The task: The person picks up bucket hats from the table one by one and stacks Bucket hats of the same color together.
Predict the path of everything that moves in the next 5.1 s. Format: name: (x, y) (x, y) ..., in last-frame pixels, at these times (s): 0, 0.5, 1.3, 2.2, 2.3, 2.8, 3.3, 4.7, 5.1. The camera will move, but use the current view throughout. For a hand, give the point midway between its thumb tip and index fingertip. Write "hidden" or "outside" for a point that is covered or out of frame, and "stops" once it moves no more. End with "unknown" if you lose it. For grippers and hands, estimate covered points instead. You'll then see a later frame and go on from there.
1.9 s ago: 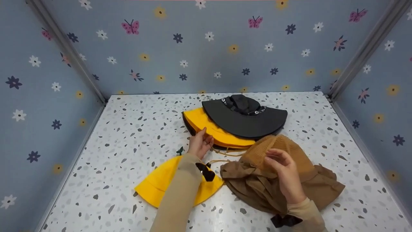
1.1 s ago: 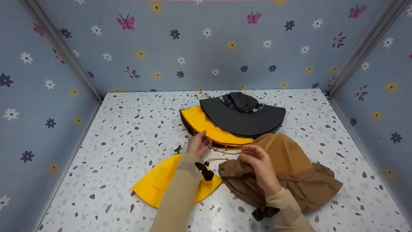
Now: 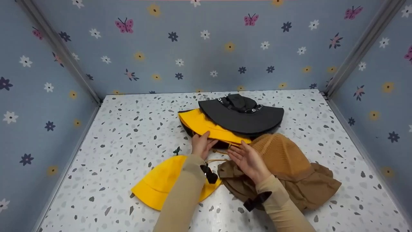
yellow bucket hat: (208, 126) (208, 127) (209, 132) (214, 139) (214, 140) (214, 145) (206, 144) (176, 173) (175, 175)
left hand: (201, 128) (198, 129) (192, 137) (187, 132) (185, 131) (180, 140) (172, 145) (135, 174) (135, 176)
right hand: (236, 140) (235, 140) (234, 135) (237, 142) (237, 143) (238, 145) (236, 143) (209, 164) (208, 167)

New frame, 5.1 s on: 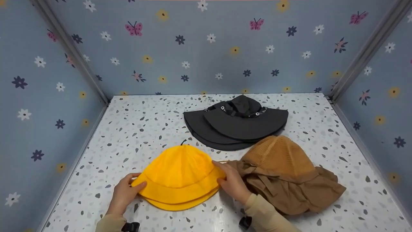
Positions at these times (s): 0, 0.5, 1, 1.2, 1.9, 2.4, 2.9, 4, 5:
yellow bucket hat: (179, 173) (178, 175) (179, 177) (180, 178) (184, 167) stops
black bucket hat with lettered band: (245, 119) (245, 119) (245, 119) (245, 119) (245, 119) (245, 119) (245, 119) (245, 116) (234, 120)
left hand: (140, 175) (139, 178) (140, 180) (139, 176) (190, 146) (201, 126) (208, 126) (213, 128) (210, 124)
right hand: (211, 167) (210, 169) (209, 171) (209, 171) (228, 136) (249, 131) (248, 131) (243, 128) (230, 136)

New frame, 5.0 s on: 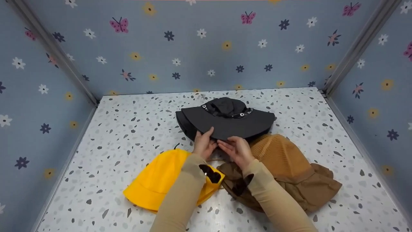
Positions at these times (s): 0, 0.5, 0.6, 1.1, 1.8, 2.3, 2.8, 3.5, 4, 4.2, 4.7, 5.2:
black bucket hat with lettered band: (227, 119) (217, 115) (214, 114) (218, 115) (221, 117) (224, 120) (221, 121) (221, 115) (221, 119) stops
left hand: (203, 123) (198, 118) (196, 116) (191, 115) (189, 116) (183, 117) (184, 119) (182, 123) (185, 129) stops
right hand: (224, 134) (224, 132) (226, 129) (242, 117) (251, 114) (254, 113) (247, 115) (246, 114) (249, 119) (250, 121) (249, 124) unknown

